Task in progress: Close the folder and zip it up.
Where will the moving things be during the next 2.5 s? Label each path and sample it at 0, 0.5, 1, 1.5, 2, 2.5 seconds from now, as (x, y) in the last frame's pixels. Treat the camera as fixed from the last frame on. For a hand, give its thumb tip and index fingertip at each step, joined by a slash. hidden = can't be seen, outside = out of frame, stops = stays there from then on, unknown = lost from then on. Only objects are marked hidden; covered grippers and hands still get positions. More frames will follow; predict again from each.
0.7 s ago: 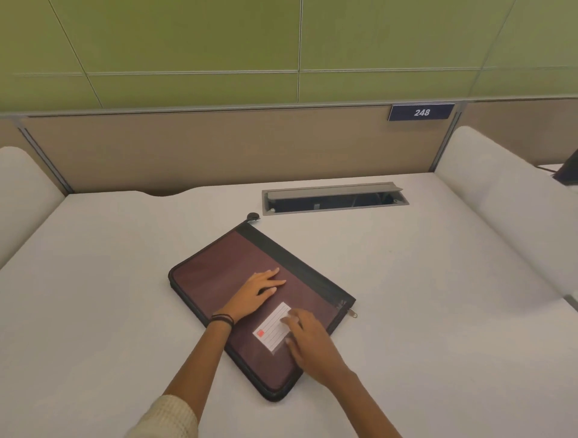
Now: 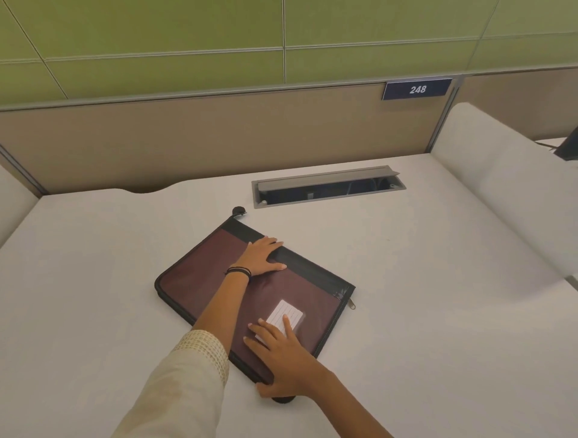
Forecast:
maroon zippered folder with black trim: (253, 301) (253, 306) (261, 327) (284, 336) (282, 341) (312, 333)
left hand: (285, 264)/(282, 240) (276, 261)/(264, 243) (248, 273)/(235, 265) (249, 303)/(223, 309) (250, 303)/(222, 310) (270, 318)/(249, 325)
right hand: (254, 378)/(245, 330) (300, 368)/(277, 348) (349, 329)/(331, 325) (377, 309)/(350, 307) (344, 348)/(348, 348) (377, 323)/(369, 313)

